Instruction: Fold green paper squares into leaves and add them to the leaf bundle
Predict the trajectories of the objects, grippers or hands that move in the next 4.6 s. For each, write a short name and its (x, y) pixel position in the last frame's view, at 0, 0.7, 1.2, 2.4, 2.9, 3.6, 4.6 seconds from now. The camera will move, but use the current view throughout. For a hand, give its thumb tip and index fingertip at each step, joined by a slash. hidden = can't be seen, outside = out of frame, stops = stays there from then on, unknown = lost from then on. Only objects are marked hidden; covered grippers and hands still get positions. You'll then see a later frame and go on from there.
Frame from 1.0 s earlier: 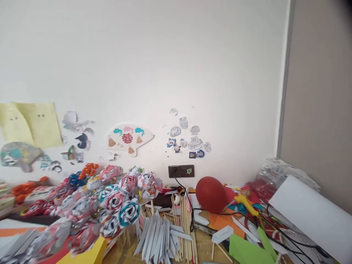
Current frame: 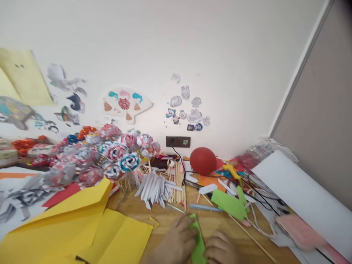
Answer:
green paper folded into a leaf: (198, 243) (200, 238) (200, 236) (198, 234) (198, 234) (197, 232) (199, 235)
left hand: (197, 247)/(201, 251) (201, 258)/(202, 260) (202, 252)/(200, 254) (198, 250)/(198, 253) (197, 248)/(197, 252) (195, 245)/(199, 249) (196, 244)/(197, 247)

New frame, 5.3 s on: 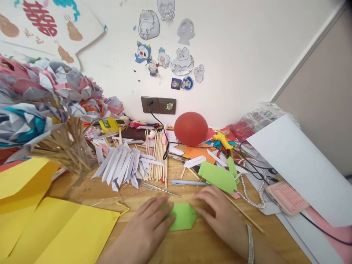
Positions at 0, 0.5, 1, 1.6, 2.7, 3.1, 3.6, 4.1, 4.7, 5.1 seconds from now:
green paper folded into a leaf: (181, 216) (178, 222) (179, 215) (181, 219) (181, 214) (181, 211) (181, 211) (182, 216) (184, 220) (191, 216)
right hand: (195, 211)/(192, 205) (189, 224)/(189, 232) (187, 227)/(186, 235) (187, 229)/(187, 233) (186, 229)/(186, 230) (177, 230)/(186, 231) (176, 242)/(184, 230) (195, 214)/(194, 212) (197, 239)/(189, 225) (216, 228)/(201, 230)

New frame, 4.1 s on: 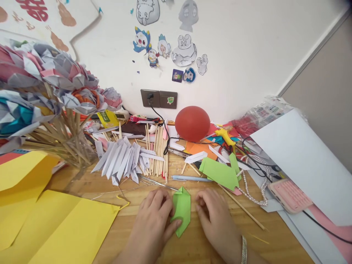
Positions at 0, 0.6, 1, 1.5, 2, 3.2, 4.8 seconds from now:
green paper folded into a leaf: (182, 210) (184, 215) (191, 212) (185, 230) (173, 214) (173, 208) (165, 212)
left hand: (175, 220)/(171, 218) (158, 215)/(176, 204) (164, 216)/(180, 198) (171, 225)/(178, 215) (158, 224)/(164, 216) (160, 211)/(161, 217) unknown
right hand: (195, 209)/(193, 207) (196, 234)/(189, 220) (216, 224)/(201, 225) (194, 246)/(191, 238) (189, 214)/(186, 218) (188, 210)/(191, 215) (183, 223)/(180, 225)

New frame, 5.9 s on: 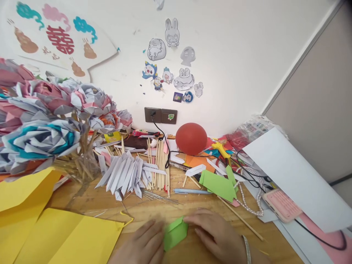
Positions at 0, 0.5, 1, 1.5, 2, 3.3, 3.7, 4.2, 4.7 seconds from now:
left hand: (162, 251)/(168, 246) (160, 246)/(168, 234) (159, 250)/(165, 244) (161, 247)/(168, 243) (157, 248)/(165, 241) (159, 235)/(159, 244) (160, 231)/(162, 239) (163, 236)/(162, 244) (162, 229)/(164, 235)
right hand: (199, 229)/(185, 221) (195, 233)/(185, 233) (191, 236)/(185, 240) (193, 229)/(185, 227) (189, 234)/(188, 237) (187, 230)/(185, 236) (190, 227)/(191, 231) (187, 229)/(190, 229) (188, 227)/(190, 228)

